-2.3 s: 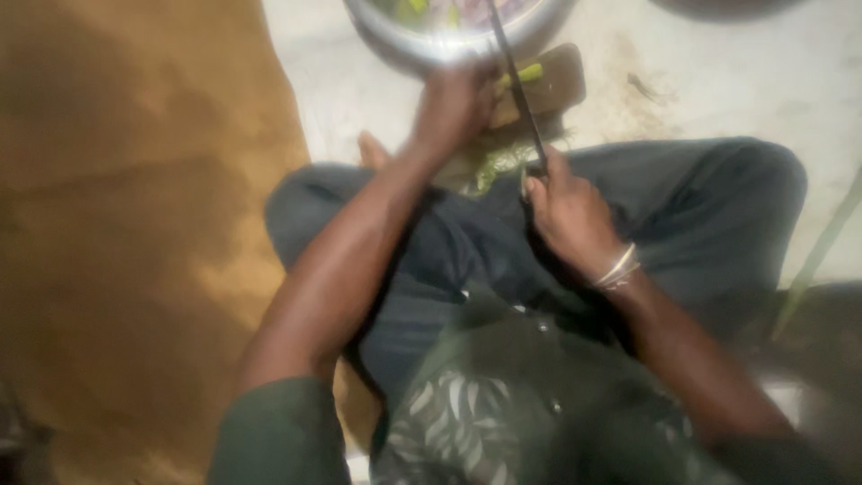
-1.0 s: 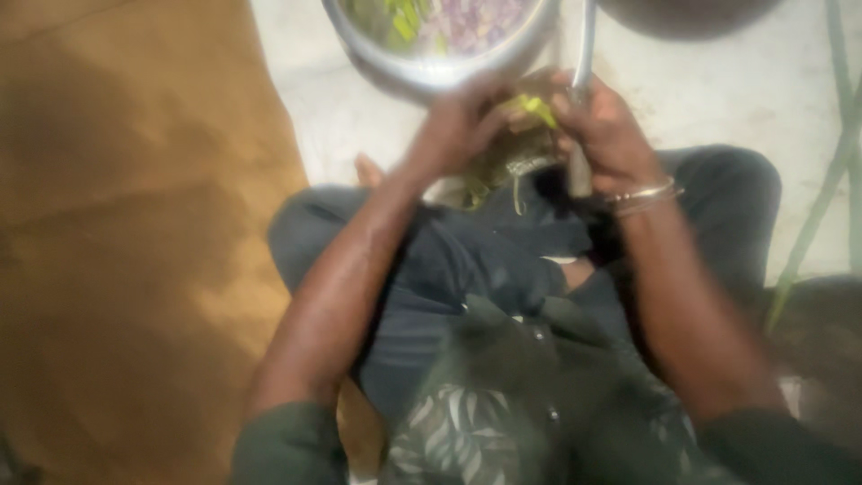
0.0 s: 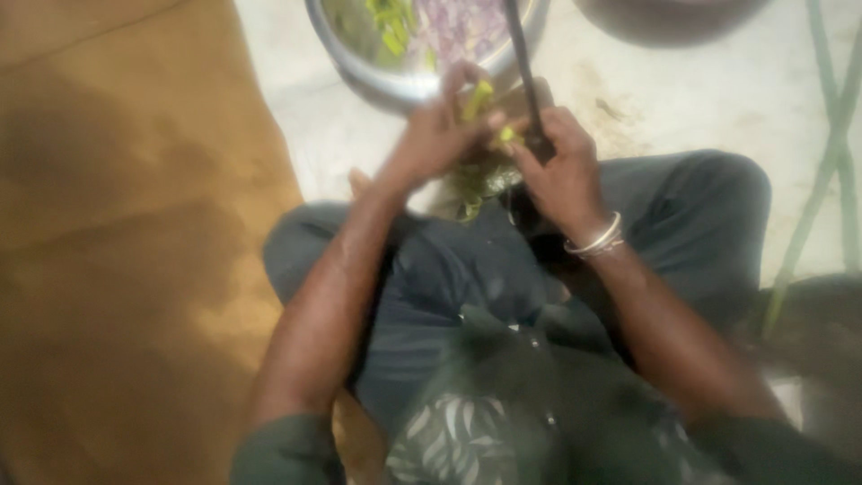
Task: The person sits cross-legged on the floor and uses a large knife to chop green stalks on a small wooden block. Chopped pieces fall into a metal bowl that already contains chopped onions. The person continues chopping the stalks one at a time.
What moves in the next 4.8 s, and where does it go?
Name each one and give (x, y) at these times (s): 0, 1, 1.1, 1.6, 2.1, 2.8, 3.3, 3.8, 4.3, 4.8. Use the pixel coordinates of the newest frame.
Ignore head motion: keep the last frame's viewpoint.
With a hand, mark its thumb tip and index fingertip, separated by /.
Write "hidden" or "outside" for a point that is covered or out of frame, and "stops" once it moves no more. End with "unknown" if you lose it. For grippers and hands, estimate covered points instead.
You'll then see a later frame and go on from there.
large knife: (524, 70) (608, 35) (555, 12) (576, 84) (521, 106) (511, 112) (491, 120) (477, 98) (584, 75) (542, 55)
short green stalk: (477, 101) (500, 148) (510, 162) (499, 120) (489, 146) (484, 111) (485, 107) (485, 101) (505, 112) (494, 89)
left hand: (494, 118)/(480, 90) (495, 156)/(500, 112) (509, 179)/(525, 142) (497, 125)/(505, 114) (486, 178)/(501, 144) (474, 125)/(467, 114) (471, 118)/(473, 110) (465, 108)/(474, 109) (494, 118)/(490, 100) (489, 92)/(492, 94)
right hand: (507, 147)/(520, 133) (565, 48)/(569, 51) outside (550, 139)/(558, 109) (529, 174)/(529, 147) (516, 182)/(529, 163) (507, 200)/(524, 191) (496, 182)/(513, 168) (527, 115)/(558, 102) (503, 113)/(506, 109)

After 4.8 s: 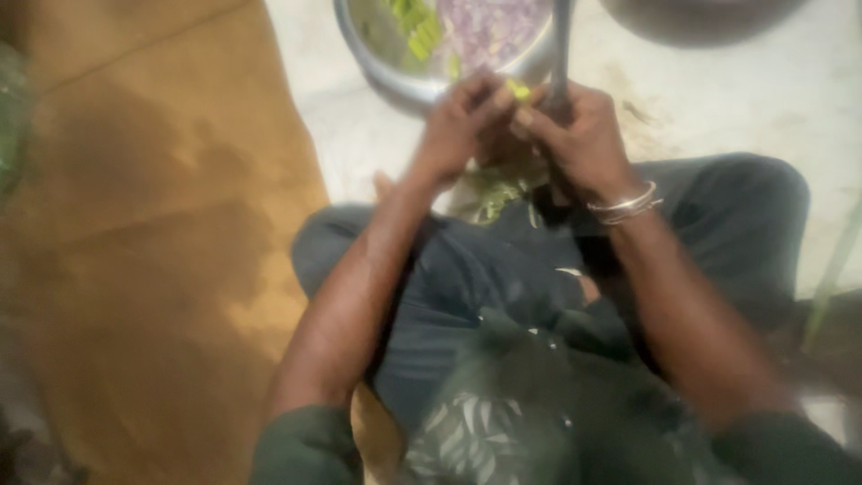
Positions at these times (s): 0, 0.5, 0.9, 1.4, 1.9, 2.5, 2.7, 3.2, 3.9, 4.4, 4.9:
large knife: (560, 57) (537, 75) (558, 74) (628, 50) (567, 7) (523, 120) (521, 120) (508, 121) (578, 97) (555, 63) (550, 132)
short green stalk: (512, 92) (434, 59) (493, 93) (511, 172) (531, 128) (494, 113) (494, 117) (493, 118) (507, 124) (507, 86) (480, 108)
left hand: (506, 94)/(510, 96) (444, 59)/(428, 43) (513, 96)/(502, 71) (513, 205)/(516, 156) (532, 143)/(533, 132) (488, 118)/(494, 107) (487, 121)/(492, 114) (490, 116)/(496, 108) (503, 134)/(507, 104) (492, 86)/(497, 88) (459, 62)/(491, 76)
right hand: (521, 115)/(524, 111) (507, 146)/(512, 136) (516, 135)/(516, 125) (580, 102)/(583, 92) (536, 9)/outside (535, 204)/(550, 167) (533, 204)/(547, 168) (527, 210)/(541, 175) (541, 153)/(550, 150) (520, 92)/(509, 95) (519, 211)/(529, 204)

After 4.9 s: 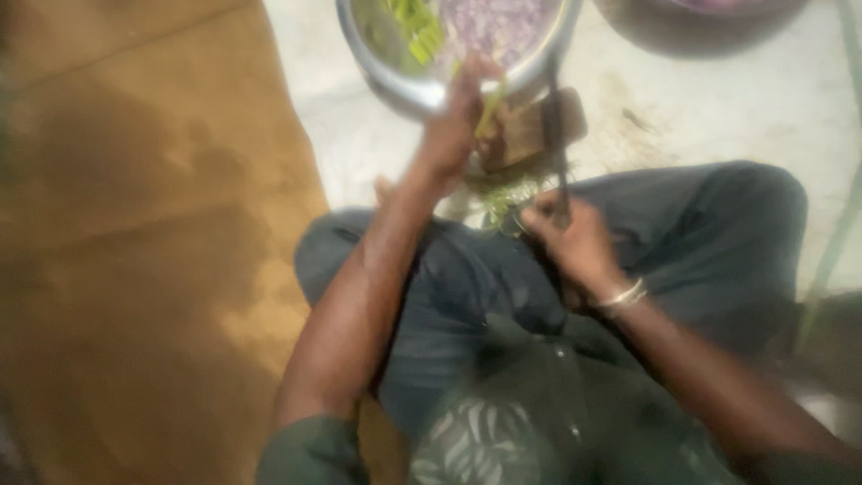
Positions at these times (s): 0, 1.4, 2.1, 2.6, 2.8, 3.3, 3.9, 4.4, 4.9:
large knife: (558, 135) (515, 116) (510, 112) (583, 91) (589, 91) (606, 87) (625, 83) (673, 76) (704, 90)
short green stalk: (489, 110) (513, 107) (515, 107) (537, 134) (542, 127) (539, 121) (553, 118) (509, 124) (460, 75)
left hand: (468, 64)/(500, 79) (499, 114)/(504, 105) (496, 113)/(496, 101) (525, 135)/(533, 113) (521, 135)/(527, 122) (511, 95)/(518, 119) (536, 115)/(535, 126) (505, 75)/(534, 102) (455, 36)/(471, 41)
right hand: (527, 214)/(536, 208) (536, 206)/(547, 162) (524, 194)/(547, 146) (552, 123)/(558, 139) (558, 119)/(550, 135) (557, 128)/(554, 141) (557, 125)/(555, 125) (594, 101)/(602, 90) (648, 97)/(651, 95)

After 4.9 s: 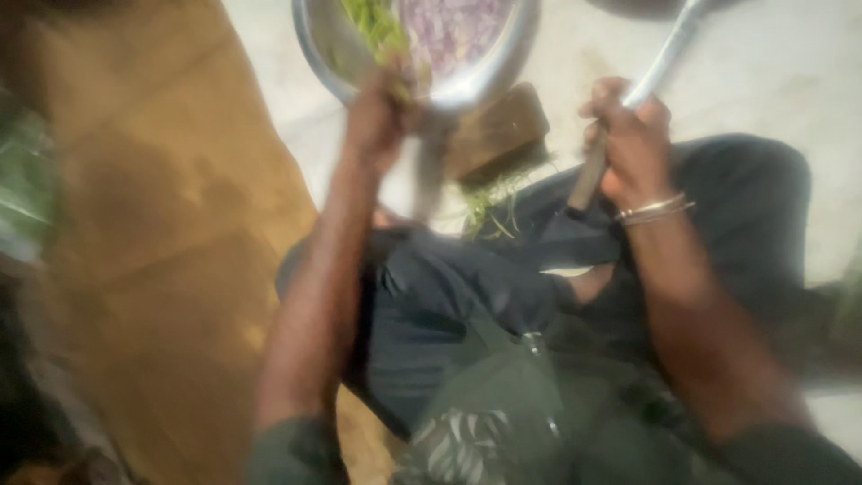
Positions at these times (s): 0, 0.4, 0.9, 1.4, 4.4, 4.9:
large knife: (653, 74) (617, 59) (612, 68) hidden hidden (673, 119)
left hand: (384, 53)/(410, 53) (359, 206)/(346, 186) (593, 327)/(609, 288) outside/(728, 462) unknown
right hand: (594, 89)/(600, 85) (577, 127)/(601, 92) (576, 134)/(589, 105) (644, 115)/(645, 105) unknown

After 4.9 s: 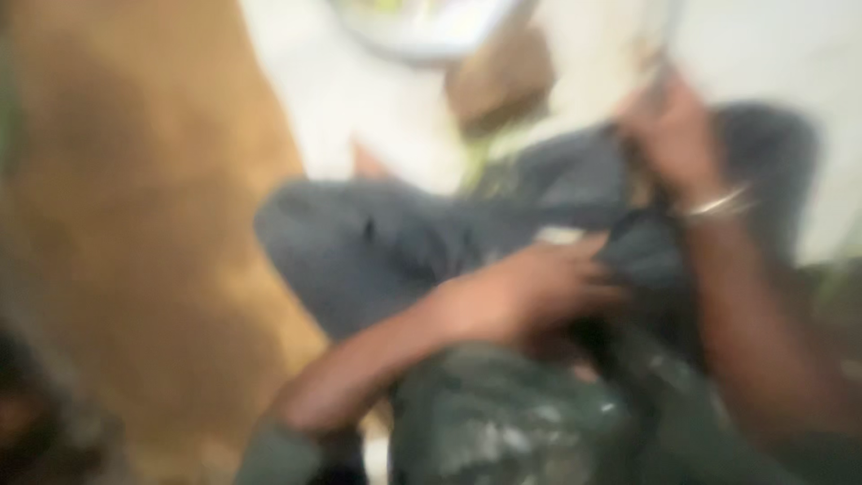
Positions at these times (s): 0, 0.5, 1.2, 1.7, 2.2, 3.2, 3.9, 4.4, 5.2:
large knife: (660, 74) outside hidden hidden hidden outside (566, 64) (523, 81) (522, 85)
long green stalk: hidden outside outside outside outside (341, 134) (241, 157) (251, 168) (254, 172)
left hand: (589, 383)/(639, 305) (492, 98)/(487, 63) (514, 97)/(516, 64) (451, 101)/(445, 73) (523, 42)/outside (445, 105)/(472, 78) (480, 97)/(483, 68) (489, 99)/(475, 85) (495, 110)/(472, 93)
right hand: (622, 105)/(643, 64) outside outside outside outside (540, 69)/(545, 31) (571, 152)/(566, 142) (541, 177)/(553, 184) (542, 173)/(556, 178)

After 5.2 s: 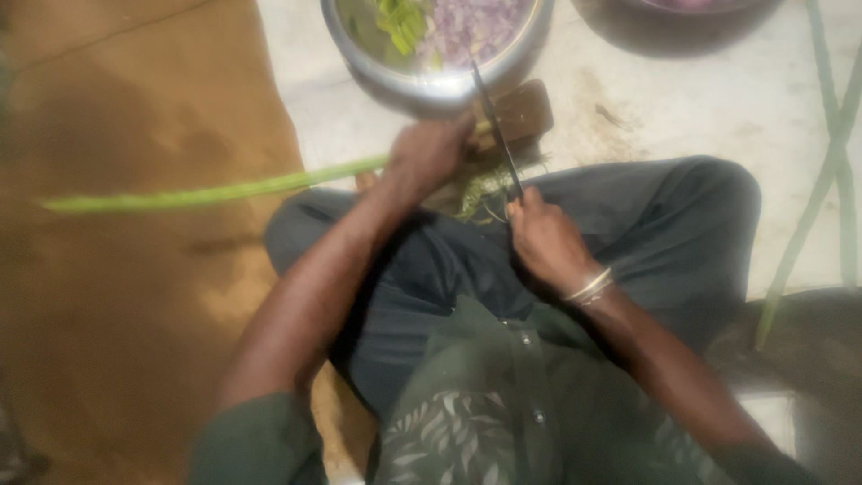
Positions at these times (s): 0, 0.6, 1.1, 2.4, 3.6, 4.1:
large knife: (497, 135) (491, 126) (494, 127) (635, 95) (616, 131) (518, 139)
long green stalk: (272, 186) (261, 187) (280, 184) (409, 248) (351, 211) (357, 179)
left hand: (475, 153)/(458, 139) (464, 140)/(460, 132) (471, 149)/(459, 134) (555, 213)/(539, 167) (494, 151)/(503, 126) (489, 143)/(481, 121)
right hand: (512, 207)/(526, 212) (507, 202)/(524, 196) (506, 201)/(522, 191) (605, 159)/(572, 196) (581, 187)/(596, 156) (532, 224)/(545, 206)

